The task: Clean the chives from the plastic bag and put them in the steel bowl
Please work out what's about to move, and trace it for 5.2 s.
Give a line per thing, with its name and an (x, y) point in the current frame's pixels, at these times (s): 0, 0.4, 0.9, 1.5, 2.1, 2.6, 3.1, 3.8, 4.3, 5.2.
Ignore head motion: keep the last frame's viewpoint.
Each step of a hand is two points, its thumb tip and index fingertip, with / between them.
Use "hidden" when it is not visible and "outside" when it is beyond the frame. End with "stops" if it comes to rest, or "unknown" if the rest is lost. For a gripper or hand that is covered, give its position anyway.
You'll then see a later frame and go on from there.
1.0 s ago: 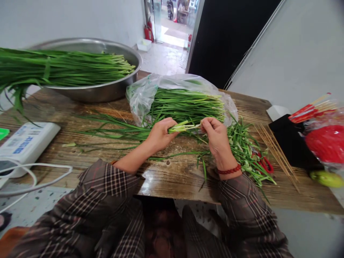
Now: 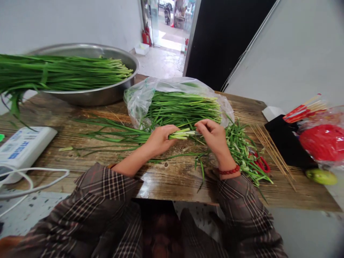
small bunch of green chives: (144, 137) (138, 136) (133, 135) (127, 129) (144, 136) (144, 137) (140, 136) (142, 137) (140, 136) (140, 133)
left hand: (178, 137)/(180, 139) (174, 125)/(171, 128) (169, 118)/(169, 124) (149, 105)/(154, 108) (182, 136)/(183, 138) (181, 135)/(176, 139) (178, 134)/(175, 138) (176, 137)/(177, 139) (176, 132)/(176, 135) (172, 132)/(176, 131)
right hand: (198, 125)/(195, 128) (195, 139)/(196, 140) (207, 121)/(205, 121) (197, 134)/(199, 129) (187, 136)/(190, 126) (192, 133)/(193, 125) (200, 132)/(200, 136) (191, 127)/(190, 132) (192, 139)/(190, 135) (203, 121)/(198, 118)

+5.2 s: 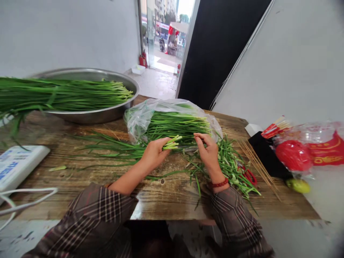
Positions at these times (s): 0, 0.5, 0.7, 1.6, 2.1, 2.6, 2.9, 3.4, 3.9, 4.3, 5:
left hand: (169, 149)/(173, 148) (170, 148)/(174, 146) (169, 146)/(173, 144) (178, 151)/(174, 156) (177, 154)/(175, 156) (176, 156)/(176, 156) (176, 154)/(173, 157) (175, 148)/(170, 154) (174, 146)/(170, 152) (176, 149)/(173, 152) (177, 150)/(171, 156)
right hand: (197, 139)/(193, 137) (200, 123)/(199, 123) (199, 133)/(197, 132) (193, 145)/(190, 140) (191, 146)/(186, 148) (182, 153)/(180, 152) (183, 149)/(181, 151) (198, 143)/(197, 146) (190, 152)/(190, 151) (186, 151)/(186, 145) (184, 148)/(182, 150)

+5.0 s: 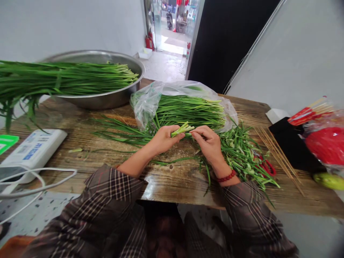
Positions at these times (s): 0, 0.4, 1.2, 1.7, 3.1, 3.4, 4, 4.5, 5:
small bunch of green chives: (147, 138) (147, 139) (147, 139) (148, 137) (140, 136) (145, 135) stops
left hand: (185, 135)/(179, 141) (184, 134)/(178, 140) (184, 133)/(178, 139) (183, 136)/(181, 138) (174, 125)/(177, 125) (182, 132)/(185, 130) (184, 134)/(179, 140) (180, 133)/(176, 138) (182, 135)/(180, 137)
right hand: (193, 133)/(190, 135) (202, 130)/(199, 129) (214, 124)/(210, 131) (199, 133)/(197, 132) (213, 124)/(211, 123) (206, 130)/(204, 132) (195, 133)/(200, 121) (214, 130)/(211, 133) (196, 133)/(193, 135)

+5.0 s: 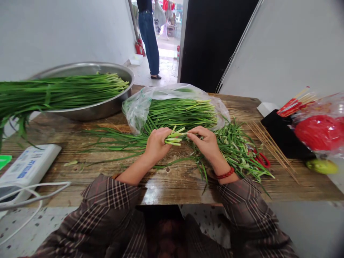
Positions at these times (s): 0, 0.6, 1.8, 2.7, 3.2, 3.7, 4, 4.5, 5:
left hand: (175, 137)/(174, 140) (173, 139)/(175, 139) (173, 136)/(173, 138) (169, 144)/(175, 140) (169, 141)/(173, 137) (167, 134)/(172, 131) (169, 132)/(174, 123) (172, 135)/(173, 134) (172, 137)/(174, 136)
right hand: (188, 134)/(187, 136) (208, 122)/(204, 128) (201, 129)/(200, 129) (209, 124)/(204, 135) (207, 102)/(203, 97) (208, 116)/(205, 116) (199, 129)/(196, 129) (189, 136)/(189, 130) (195, 129)/(194, 129)

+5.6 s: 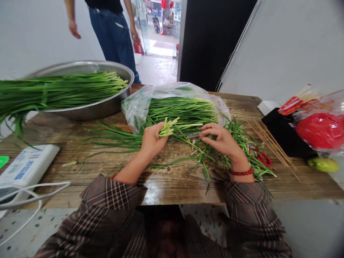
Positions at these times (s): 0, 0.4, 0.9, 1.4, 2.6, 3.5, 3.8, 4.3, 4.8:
small bunch of green chives: (137, 141) (141, 142) (146, 141) (148, 143) (146, 142) (143, 142) (142, 142) (145, 142) (132, 139)
left hand: (169, 131)/(169, 134) (174, 135)/(174, 139) (179, 138)/(182, 138) (180, 137)/(177, 141) (178, 141)/(179, 141) (177, 137)/(178, 139) (175, 138)/(177, 139) (176, 141)/(180, 139) (165, 123)/(164, 121)
right hand: (201, 138)/(199, 138) (194, 129)/(193, 128) (189, 132)/(191, 125) (201, 129)/(202, 120) (201, 126)/(201, 128) (193, 130)/(192, 131) (199, 129)/(198, 125) (193, 130)/(190, 131) (185, 142)/(186, 143)

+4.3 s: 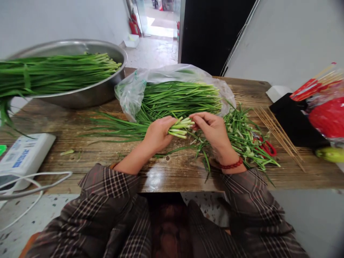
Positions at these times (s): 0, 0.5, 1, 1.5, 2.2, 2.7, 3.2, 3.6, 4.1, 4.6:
small bunch of green chives: (141, 130) (126, 128) (138, 130) (134, 130) (140, 129) (138, 131) (139, 131) (142, 132) (140, 133) (127, 136)
left hand: (175, 129)/(179, 127) (162, 110)/(160, 107) (174, 126)/(176, 128) (171, 120)/(166, 127) (174, 128)/(179, 127) (176, 125)/(172, 131) (176, 130)/(178, 132) (173, 136)/(180, 130) (176, 130)/(178, 118) (167, 126)/(160, 95)
right hand: (193, 118)/(189, 118) (185, 131)/(185, 132) (189, 121)/(189, 123) (207, 123)/(203, 123) (188, 123)/(187, 126) (206, 111)/(204, 119) (191, 120)/(189, 121) (207, 114)/(199, 100) (176, 146)/(187, 117) (164, 112)/(156, 110)

